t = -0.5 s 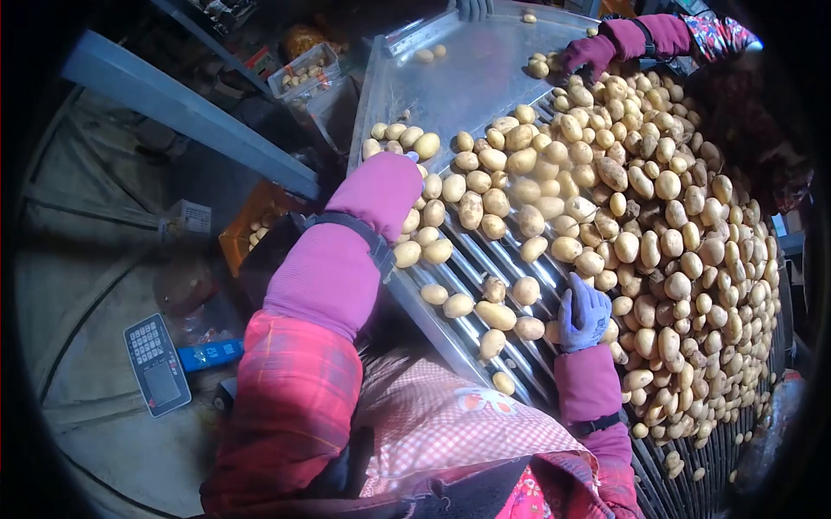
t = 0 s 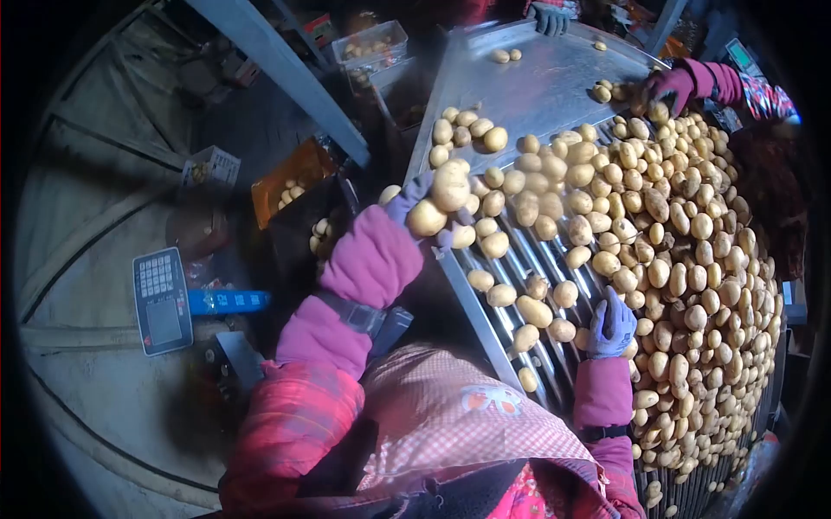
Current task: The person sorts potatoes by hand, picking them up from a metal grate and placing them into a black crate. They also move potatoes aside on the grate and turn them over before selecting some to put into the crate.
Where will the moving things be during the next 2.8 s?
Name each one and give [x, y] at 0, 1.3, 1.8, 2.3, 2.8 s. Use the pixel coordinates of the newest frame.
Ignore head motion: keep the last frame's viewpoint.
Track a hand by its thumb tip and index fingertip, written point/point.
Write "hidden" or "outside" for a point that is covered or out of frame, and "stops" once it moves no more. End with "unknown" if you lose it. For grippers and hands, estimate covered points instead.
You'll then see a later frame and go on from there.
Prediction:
long yellow potato: [534, 311] [541, 319] [496, 253] hidden hidden
left hand: [425, 171]/[463, 183] [538, 328]/[549, 308] [497, 276]/[500, 251] [540, 226]/[542, 192] [605, 196]/[603, 159]

